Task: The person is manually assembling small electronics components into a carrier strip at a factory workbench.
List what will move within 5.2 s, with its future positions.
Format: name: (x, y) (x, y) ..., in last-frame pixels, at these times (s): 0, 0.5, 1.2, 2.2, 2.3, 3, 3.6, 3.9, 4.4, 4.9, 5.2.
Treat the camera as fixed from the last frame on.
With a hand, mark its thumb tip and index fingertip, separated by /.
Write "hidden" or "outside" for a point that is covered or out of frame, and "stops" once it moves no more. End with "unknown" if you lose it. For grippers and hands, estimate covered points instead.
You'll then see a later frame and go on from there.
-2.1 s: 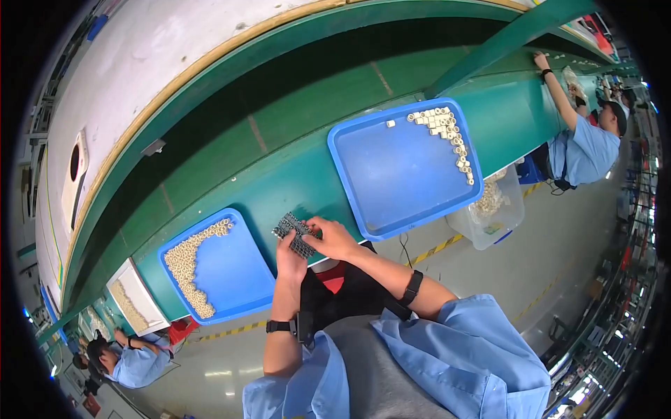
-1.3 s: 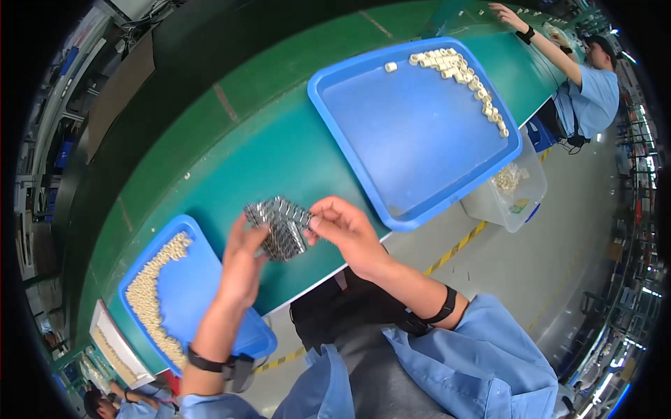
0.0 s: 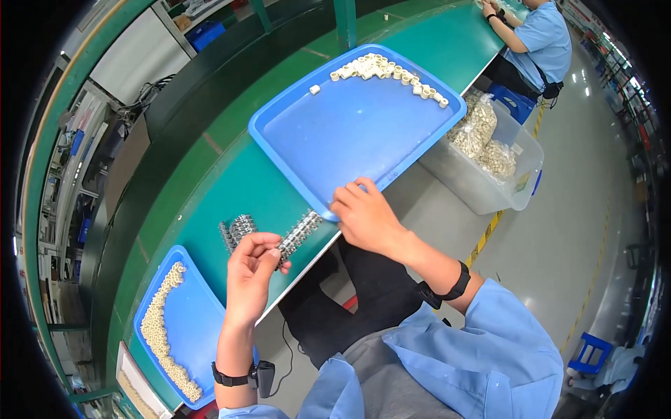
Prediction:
metal terminal strip: (299, 235) (305, 221) (302, 211) (262, 234) (263, 231) (297, 203) (310, 186) stops
left hand: (277, 252)/(279, 240) (282, 235)/(284, 221) (297, 205)/(302, 217) (253, 221)/(266, 231) (256, 216)/(269, 227) (292, 188)/(304, 185) (303, 172)/(308, 163) (299, 170)/(303, 157) (294, 168)/(298, 178) (291, 164)/(296, 168) (293, 163)/(299, 163)
right hand: (346, 221)/(335, 208) (324, 203)/(322, 204) (311, 195)/(312, 204) (265, 216)/(271, 224) (265, 214)/(272, 222) (299, 190)/(302, 198) (315, 177)/(317, 182) (320, 163)/(321, 166) (310, 172)/(308, 179) (308, 176)/(309, 184) (310, 179)/(311, 189)

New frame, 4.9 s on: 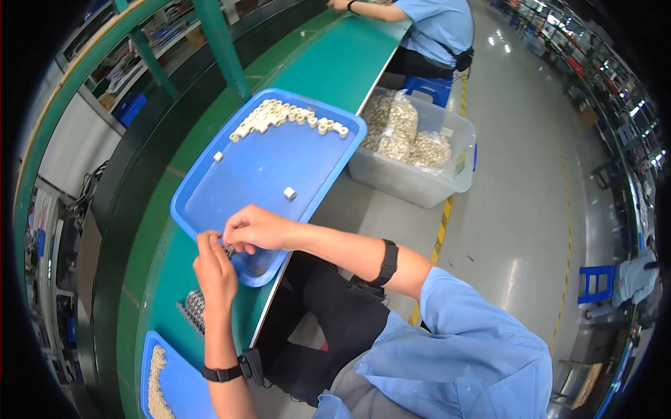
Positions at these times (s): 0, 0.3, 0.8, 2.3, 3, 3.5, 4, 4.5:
metal terminal strip: (230, 251) (230, 253) (222, 254) (220, 265) (232, 240) (230, 234) (218, 234) hidden
left hand: (212, 236)/(219, 237) (212, 234)/(220, 232) (205, 240)/(216, 231) (197, 259)/(200, 219) (195, 219)/(210, 207) (221, 230)/(232, 235) (215, 230)/(228, 234) (233, 246)/(228, 246)
right hand: (229, 243)/(232, 249) (230, 245)/(234, 254) (227, 263)/(235, 266) (225, 265)/(232, 272) (236, 235)/(238, 241) (231, 230)/(232, 236) (219, 234)/(218, 240) (233, 221)/(226, 222)

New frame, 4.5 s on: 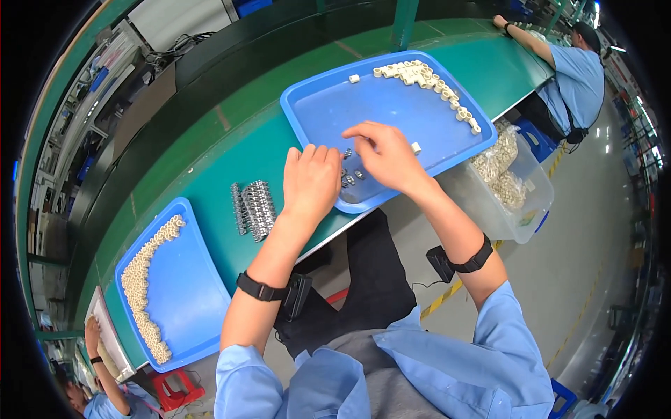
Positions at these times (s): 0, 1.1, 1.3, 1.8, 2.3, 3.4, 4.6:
metal terminal strip: hidden (238, 176) (268, 162) (323, 146) (307, 129) (323, 168) (330, 166)
left hand: (338, 161)/(333, 159) (235, 188)/(231, 190) (263, 172)/(254, 166) (325, 154)/(318, 158) (296, 123)/(301, 120) (313, 149)/(316, 176) (323, 156)/(326, 175)
right hand: (357, 139)/(348, 136) (244, 168)/(246, 169) (281, 150)/(278, 152) (341, 150)/(335, 143) (330, 161)/(325, 160) (352, 156)/(355, 158) (334, 158)/(332, 166)

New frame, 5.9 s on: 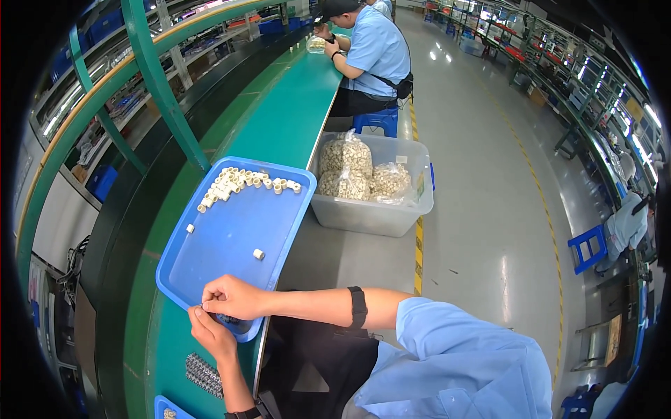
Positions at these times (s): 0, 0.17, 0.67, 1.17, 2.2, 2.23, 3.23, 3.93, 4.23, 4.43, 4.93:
metal terminal strip: (202, 307) (198, 308) (202, 312) (209, 317) (215, 317) (216, 318) (212, 310) (214, 316) hidden hidden hidden
left hand: (197, 308)/(210, 317) (195, 308)/(207, 314) (191, 305)/(202, 309) (190, 301)/(198, 299) (200, 308)/(219, 327) (200, 309)/(220, 327) (199, 303)/(214, 303) (192, 304)/(200, 294) (207, 301)/(207, 290) (207, 290)/(215, 284) (221, 284)/(206, 281)
right hand: (205, 308)/(210, 311) (203, 307)/(206, 312) (201, 305)/(203, 312) (207, 307)/(213, 306) (215, 313)/(220, 319) (215, 313)/(219, 319) (217, 321)/(223, 324) (228, 300)/(230, 298) (222, 321)/(218, 324) (226, 306)/(225, 311) (229, 294)/(230, 298)

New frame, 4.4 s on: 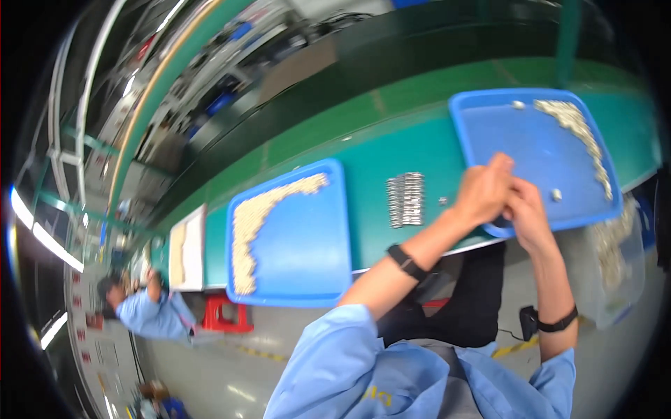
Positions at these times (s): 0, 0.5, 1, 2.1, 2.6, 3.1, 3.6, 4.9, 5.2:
bundle of metal terminal strips: (406, 199) (406, 199) (406, 199) (406, 199) (409, 195) (405, 196) (404, 193) (387, 203) (387, 203)
left hand: (504, 162)/(506, 164) (518, 174)/(502, 154) (523, 184)/(506, 150) (399, 204)/(399, 195) (408, 203)/(394, 194) (399, 202)/(390, 197) (405, 194)/(397, 189) (393, 167)/(408, 169) (393, 177)/(392, 168)
right hand: (498, 188)/(491, 189) (508, 185)/(502, 188) (488, 187)/(484, 193) (440, 206)/(439, 200) (498, 168)/(496, 159) (415, 192)/(418, 175) (427, 177)/(427, 165) (463, 203)/(460, 198) (472, 195)/(470, 195)

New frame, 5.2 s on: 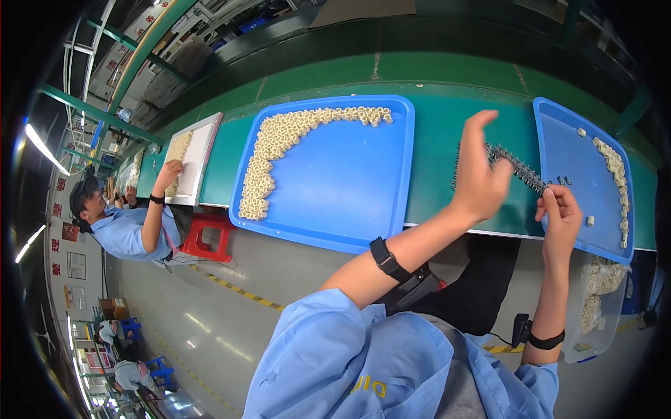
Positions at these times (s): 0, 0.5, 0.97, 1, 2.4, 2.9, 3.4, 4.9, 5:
metal terminal strip: (520, 170) (559, 204) (550, 187) (544, 183) hidden hidden hidden hidden hidden
left hand: (509, 141)/(504, 133) (565, 186)/(550, 188) (542, 172)/(540, 172) (541, 170)/(539, 170) (574, 207)/(565, 214) (569, 203)/(564, 206) (582, 201)/(573, 203) (559, 185)/(551, 181) (556, 187)/(550, 182)
right hand: (548, 192)/(544, 192) (566, 193)/(561, 196) (567, 197)/(564, 197) (564, 195)/(561, 193) (578, 214)/(576, 222) (578, 204)/(575, 212) (587, 203)/(583, 206) (579, 197)/(578, 194) (575, 196)/(573, 192)

